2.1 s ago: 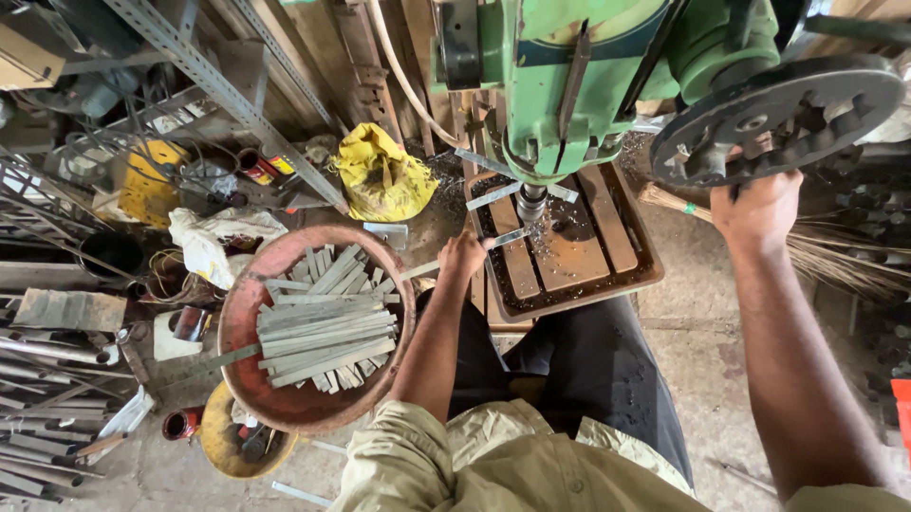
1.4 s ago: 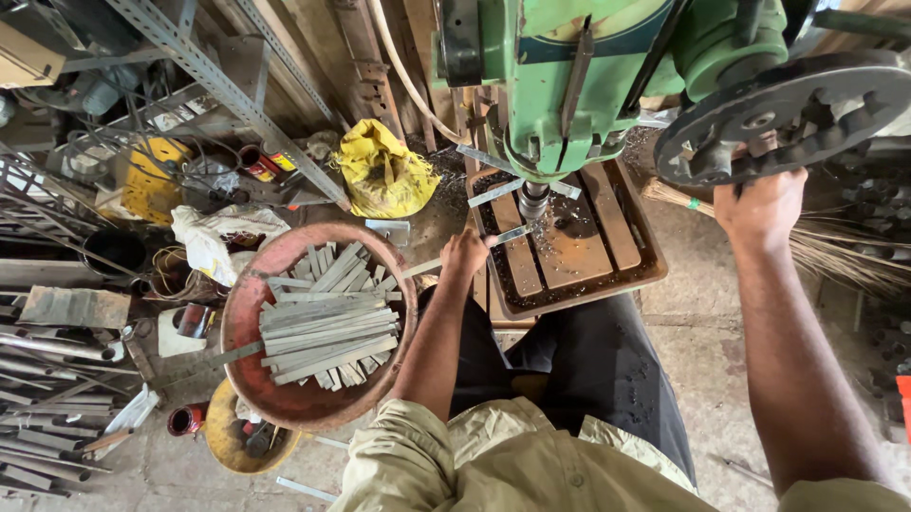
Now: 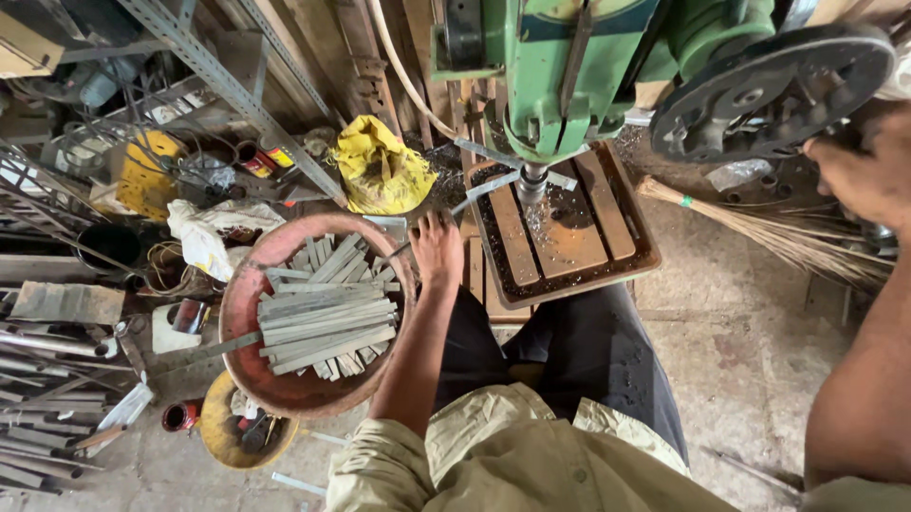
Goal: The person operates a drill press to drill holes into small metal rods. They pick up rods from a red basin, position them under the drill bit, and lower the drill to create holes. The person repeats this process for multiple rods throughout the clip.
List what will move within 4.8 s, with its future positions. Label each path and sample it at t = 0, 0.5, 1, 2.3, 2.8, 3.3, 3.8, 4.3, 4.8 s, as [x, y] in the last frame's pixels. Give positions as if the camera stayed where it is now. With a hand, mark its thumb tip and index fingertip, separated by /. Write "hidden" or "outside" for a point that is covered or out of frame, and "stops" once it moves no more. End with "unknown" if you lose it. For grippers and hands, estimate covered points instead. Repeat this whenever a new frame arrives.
black drill press handwheel: [769, 95] [780, 96] [793, 104] [781, 104] [794, 117] [791, 122] [784, 133] [786, 125] [808, 135]
flat metal strip: [431, 225] [397, 210] [460, 232] [459, 223] [466, 239] stops
left hand: [448, 226]/[440, 211] [403, 211]/[385, 202] [461, 228]/[449, 224] [459, 220]/[441, 216] [467, 232]/[447, 234] [488, 223]/[464, 217] [489, 228]/[465, 235] stops
right hand: [813, 146]/[814, 149] [813, 144]/[820, 171] [819, 151]/[827, 168] [773, 170]/[782, 150] [749, 151]/[756, 143] [735, 156]/[752, 148] [763, 152]/[770, 148] [764, 139]/[763, 138] [765, 145]/[764, 157]

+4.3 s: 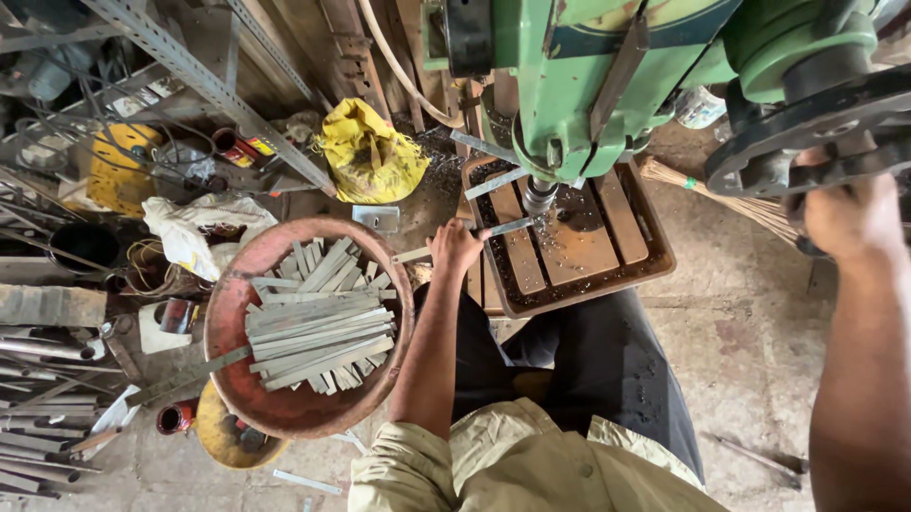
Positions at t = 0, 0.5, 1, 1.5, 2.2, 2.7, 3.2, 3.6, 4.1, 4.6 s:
black drill press handwheel: [837, 135] [860, 146] [838, 144] [836, 144] [825, 140] [828, 136] [833, 135] [828, 125] [825, 126] [818, 125]
right hand: [811, 150]/[806, 148] [809, 155]/[805, 168] [811, 157]/[810, 168] [798, 152]/[795, 128] [784, 147]/[813, 116] [777, 153]/[788, 133] [773, 159]/[797, 129] [761, 160]/[790, 129] [772, 148]/[781, 133] [765, 139]/[769, 130]

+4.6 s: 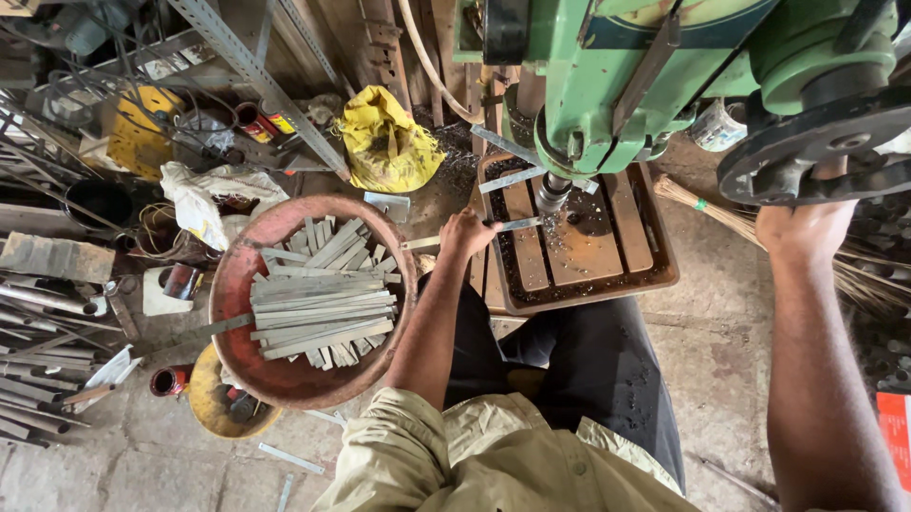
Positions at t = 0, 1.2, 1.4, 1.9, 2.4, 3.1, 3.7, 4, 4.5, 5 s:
black drill press handwheel: [845, 146] [841, 146] [844, 141] [842, 138] [839, 141] [843, 145] [812, 139] [815, 141] [823, 145] [832, 149]
flat metal strip: [471, 233] [471, 230] [471, 231] [472, 230] [472, 232] [475, 233] [467, 247] [418, 280] hidden hidden
left hand: [503, 225]/[474, 226] [501, 224]/[477, 228] [502, 223]/[476, 225] [502, 223]/[477, 231] [501, 225]/[479, 234] [502, 227]/[479, 229] [487, 236]/[471, 243] [432, 273]/[425, 281] [332, 369]/[328, 368] [349, 337]/[346, 320]
right hand: [791, 155]/[795, 148] [789, 151]/[792, 145] [787, 157]/[791, 148] [787, 154]/[795, 136] [793, 156]/[796, 138] [787, 156]/[789, 142] [829, 130]/[808, 145] unknown

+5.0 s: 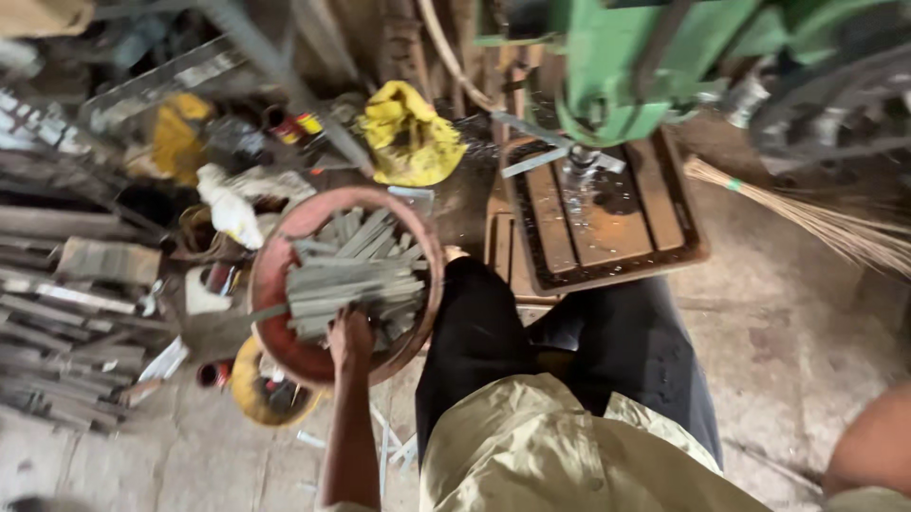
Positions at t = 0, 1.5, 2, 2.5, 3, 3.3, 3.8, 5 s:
black drill press handwheel: [851, 102] [870, 103] [863, 94] [869, 101] [861, 111] stops
flat metal strip: hidden [476, 212] [488, 229] [489, 221] [490, 227] stops
left hand: [369, 326]/[365, 310] [506, 200]/[491, 210] [525, 222]/[494, 226] [525, 221]/[495, 217] [523, 220]/[493, 219] [527, 218]/[492, 216] [521, 223]/[504, 228] [524, 216]/[493, 227]
right hand: [886, 115]/[862, 128] outside [872, 127]/[864, 147] [835, 132]/[845, 119] [834, 132]/[832, 112] [812, 130]/[824, 120] [804, 133]/[813, 129] [798, 129]/[803, 130]

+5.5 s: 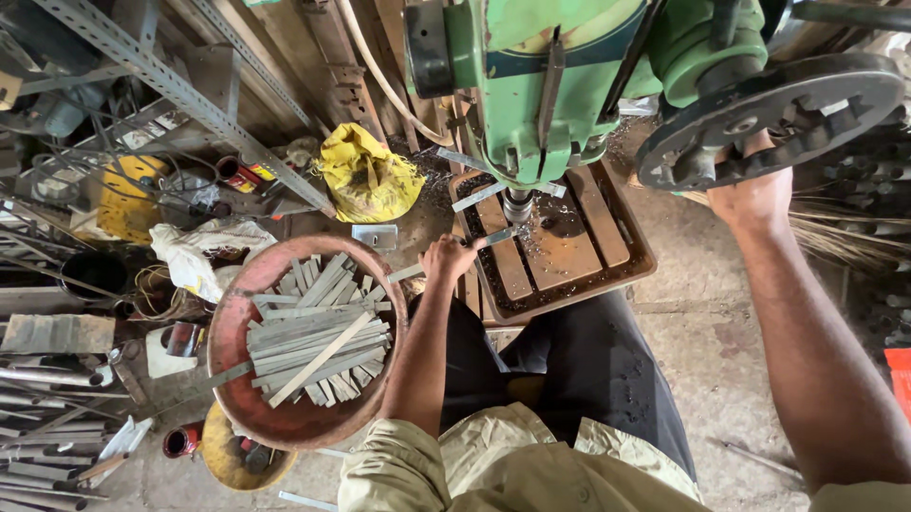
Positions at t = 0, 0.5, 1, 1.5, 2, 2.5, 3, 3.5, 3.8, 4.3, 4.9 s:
black drill press handwheel: [766, 124] [761, 123] [752, 126] [737, 121] [735, 109] [760, 122] [761, 115] [757, 125] [755, 126] [768, 126] [744, 136]
flat metal strip: [451, 255] [452, 255] [451, 253] [416, 254] [419, 253] [457, 255] stops
left hand: [484, 241]/[456, 255] [483, 241]/[456, 253] [480, 241]/[455, 255] [431, 246]/[425, 254] [413, 251]/[392, 247] [441, 257]/[434, 250] [456, 252]/[441, 249] [446, 255]/[432, 251] [451, 256]/[435, 253] [454, 255]/[446, 255] [481, 242]/[463, 237]
right hand: [720, 134]/[719, 137] [715, 129]/[720, 125] [728, 124]/[712, 129] [779, 163]/[788, 165] [777, 163]/[787, 160] [769, 164]/[793, 159] [760, 166]/[766, 150] [744, 152]/[747, 139] [728, 150]/[732, 131] [726, 145]/[734, 132] [730, 133]/[758, 72]

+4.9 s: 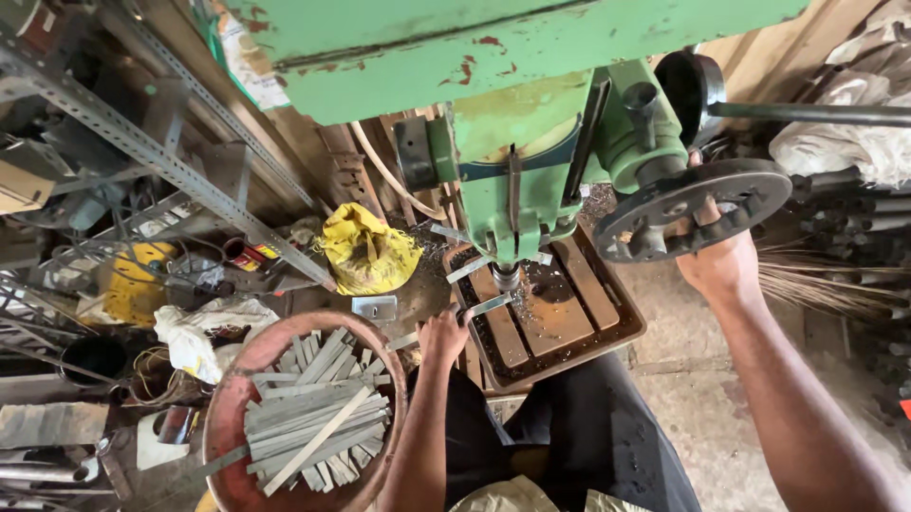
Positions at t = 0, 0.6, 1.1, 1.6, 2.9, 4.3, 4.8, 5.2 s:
black drill press handwheel: [690, 210] [686, 213] [693, 207] [691, 203] [691, 194] hidden [703, 186] [707, 196]
flat metal strip: [316, 441] [316, 441] [316, 441] [316, 441] [316, 441] [318, 437] [319, 406] [433, 349]
left hand: [471, 308]/[455, 304] [472, 315]/[458, 311] [474, 310]/[448, 309] [471, 308]/[441, 309] [469, 308]/[444, 312] [325, 433]/[320, 424] [325, 415]/[319, 406] [448, 339]/[448, 329]
right hand: [679, 208]/[692, 158] [678, 209]/[695, 162] [678, 209]/[685, 169] [670, 206]/[677, 181] [671, 206]/[669, 191] unknown

